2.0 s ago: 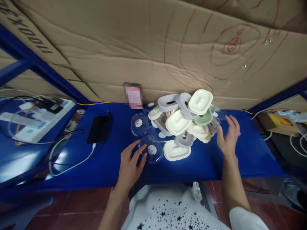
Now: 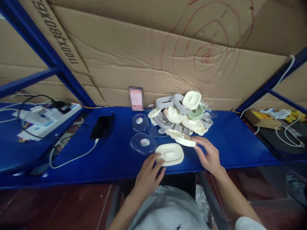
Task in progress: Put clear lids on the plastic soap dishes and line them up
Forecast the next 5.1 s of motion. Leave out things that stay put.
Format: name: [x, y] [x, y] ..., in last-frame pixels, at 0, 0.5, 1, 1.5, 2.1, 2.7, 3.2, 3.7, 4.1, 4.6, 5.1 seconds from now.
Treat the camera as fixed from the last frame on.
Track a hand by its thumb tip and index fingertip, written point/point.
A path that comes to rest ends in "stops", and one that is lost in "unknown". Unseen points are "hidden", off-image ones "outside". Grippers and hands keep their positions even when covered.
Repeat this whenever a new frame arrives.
cream soap dish base: [169, 155] [169, 157] [167, 149] [154, 145] stops
cream soap dish base: [182, 137] [205, 150] [205, 145] [184, 155] [181, 156] hidden hidden hidden hidden hidden hidden
gray slotted soap dish: [180, 103] [180, 103] [180, 103] [180, 103] [185, 104] [182, 156] [180, 158] [180, 159] [177, 157] [182, 156] [180, 155]
clear lid with sticker: [143, 144] [143, 144] [143, 144] [143, 144] [143, 144] [143, 144] [127, 140] [125, 147] [135, 149] [181, 153] [180, 152]
left hand: [162, 167]/[165, 163] [158, 168]/[161, 165] [157, 159]/[158, 156] [178, 172]/[182, 164] [174, 168]/[179, 167] [174, 168]/[177, 159] [125, 153]/[128, 143] [127, 156]/[125, 145] [138, 158]/[132, 145] [181, 171]/[182, 154] [176, 169]/[175, 149]
right hand: [195, 148]/[192, 141] [219, 161]/[215, 154] [203, 157]/[200, 148] [197, 134]/[191, 128] [192, 113]/[192, 107] [193, 175]/[187, 165] [192, 172]/[185, 166] [189, 172]/[182, 168] [185, 172]/[180, 159] [191, 168]/[188, 153] [192, 164]/[185, 155]

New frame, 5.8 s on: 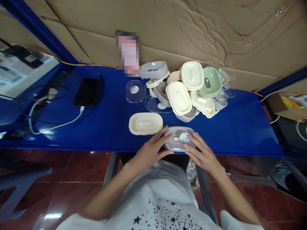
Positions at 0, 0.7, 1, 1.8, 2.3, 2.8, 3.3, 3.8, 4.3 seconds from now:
cream soap dish base: [146, 123] [147, 126] [151, 134] [150, 135] [153, 136] [149, 143] hidden hidden hidden
gray slotted soap dish: [179, 139] [239, 121] stops
clear lid with sticker: [180, 138] [240, 120] stops
gray slotted soap dish: [161, 94] [161, 94] [161, 94] [163, 94] [165, 90] [158, 131] [157, 138] [152, 140] [123, 131]
cream soap dish base: [179, 98] [179, 98] [179, 98] [179, 98] [179, 98] [179, 98] [179, 98] [158, 114] [180, 134]
left hand: [172, 151]/[174, 134] [140, 138]/[142, 134] [142, 146]/[144, 144] [144, 146]/[145, 145] [145, 146]/[147, 146] [142, 147]/[136, 128] [146, 152]/[145, 133] [144, 152]/[145, 136] [120, 144]/[116, 133]
right hand: [188, 151]/[184, 146] [235, 131]/[244, 121] [178, 135]/[172, 128] [166, 104]/[167, 102] [183, 90]/[179, 94] [169, 144]/[164, 144] [170, 151]/[162, 147] [171, 127]/[164, 118] [191, 149]/[187, 143]

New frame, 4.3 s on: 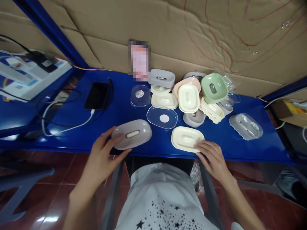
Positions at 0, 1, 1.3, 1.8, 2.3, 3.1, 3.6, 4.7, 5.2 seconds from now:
gray slotted soap dish: [132, 134] [112, 122] [112, 122] [112, 122] [112, 122] [127, 122] [129, 124] [140, 118] [269, 127]
clear lid with sticker: [162, 118] [162, 118] [162, 118] [162, 118] [162, 118] [131, 118] [130, 121] [141, 116] [270, 125]
cream soap dish base: [188, 139] [169, 144] [165, 141] [158, 143] [164, 142] stops
cream soap dish base: [189, 98] [191, 122] [201, 139] [210, 138] [213, 138] stops
left hand: [129, 148]/[125, 136] [156, 156]/[158, 152] [152, 152]/[154, 149] [147, 154]/[149, 153] [154, 153]/[156, 152] [129, 133]/[112, 113] [132, 134]/[119, 115] [133, 139]/[115, 114] [133, 136]/[129, 121]
right hand: [198, 153]/[194, 148] [199, 142]/[193, 136] [208, 159]/[203, 153] [209, 151]/[210, 144] [188, 136]/[178, 130] [131, 98]/[133, 102] [130, 111]/[126, 109] [146, 130]/[133, 105] [259, 123]/[275, 121]

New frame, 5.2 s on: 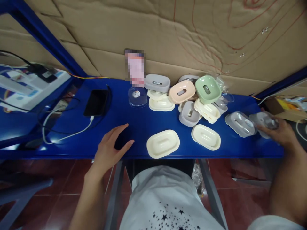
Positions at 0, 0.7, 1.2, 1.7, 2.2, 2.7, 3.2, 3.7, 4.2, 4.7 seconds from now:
cream soap dish base: [163, 144] [152, 135] [144, 130] stops
cream soap dish base: [206, 137] [203, 136] [199, 137] [175, 144] hidden hidden hidden hidden hidden hidden
gray slotted soap dish: [189, 114] [189, 114] [190, 113] [188, 142] [179, 143] [179, 142] [179, 142] [177, 145] [186, 145] [256, 134]
clear lid with sticker: [221, 83] [221, 83] [221, 83] [221, 83] [221, 83] [225, 81] [179, 140] [177, 143] [186, 143] [257, 133]
left hand: [132, 139]/[128, 125] [146, 146]/[149, 138] [190, 163]/[195, 148] [171, 154]/[175, 144] [171, 154]/[176, 143] [171, 154]/[176, 142] [171, 154]/[166, 130] [170, 157]/[175, 141] [170, 157]/[175, 143] [143, 140]/[146, 128]
right hand: [254, 120]/[270, 117] [197, 147]/[192, 137] [195, 127]/[190, 120] [188, 155]/[187, 142] [198, 139]/[194, 124] [221, 86]/[226, 76] [181, 155]/[180, 139] [182, 158]/[181, 143] [191, 159]/[191, 145] [243, 146]/[267, 137]

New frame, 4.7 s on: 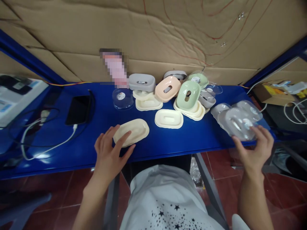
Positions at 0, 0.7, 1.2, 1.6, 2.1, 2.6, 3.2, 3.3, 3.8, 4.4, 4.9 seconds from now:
cream soap dish base: [131, 132] [133, 132] [133, 132] [157, 144] [156, 142] [155, 145] [154, 148] [154, 148] [155, 147] hidden hidden
gray slotted soap dish: [239, 125] [233, 92] [228, 93] stops
clear lid with sticker: [240, 123] [234, 91] [229, 92] stops
green slotted soap dish: [188, 95] [188, 95] [188, 95] [188, 95] [187, 94] [153, 139] [156, 136] [156, 136] [156, 135] [150, 136] [148, 140]
clear lid with sticker: [123, 98] [123, 98] [123, 98] [123, 98] [123, 98] [123, 98] [123, 98] [122, 97] [118, 121] [142, 128] [138, 132]
left hand: [131, 144]/[132, 131] [132, 142]/[132, 130] [132, 142]/[134, 136] [153, 154]/[156, 149] [153, 153]/[154, 139] [149, 149]/[141, 128] [129, 121]/[131, 109] [129, 117]/[129, 107] [129, 125]/[119, 114] [142, 142]/[145, 122] [138, 146]/[140, 126]
right hand: [232, 137]/[252, 126] [230, 94]/[242, 87] [215, 96]/[209, 91] [206, 106]/[199, 100] [186, 112]/[183, 104] [174, 144]/[163, 143] [168, 151]/[163, 141] [167, 151]/[162, 141] [168, 149]/[161, 142] [164, 148]/[154, 144] [161, 149]/[150, 146]

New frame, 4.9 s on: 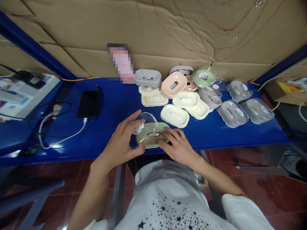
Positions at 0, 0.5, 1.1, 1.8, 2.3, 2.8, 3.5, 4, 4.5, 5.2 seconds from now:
green slotted soap dish: [153, 135] [152, 136] [152, 135] [155, 144] [191, 135] [263, 106] [235, 94] [235, 90] [234, 96] [234, 96]
clear lid with sticker: [144, 127] [143, 130] [151, 133] [156, 142] [193, 134] [265, 104] [235, 93] [237, 89] [237, 90] [238, 93]
clear lid with sticker: [219, 86] [219, 86] [219, 86] [219, 86] [219, 86] [219, 86] [219, 86] [219, 86] [220, 84] [262, 75]
left hand: [144, 140]/[146, 121] [144, 142]/[145, 123] [153, 143]/[159, 128] [156, 156]/[157, 134] [156, 147]/[154, 127] [155, 143]/[158, 132] stops
right hand: [165, 145]/[155, 141] [158, 146]/[151, 143] [165, 142]/[158, 127] [164, 152]/[157, 136] [195, 150]/[200, 133] [255, 117]/[280, 107] [232, 97]/[244, 89] [230, 90]/[237, 83] [214, 80]/[216, 79] [267, 83]/[266, 84]

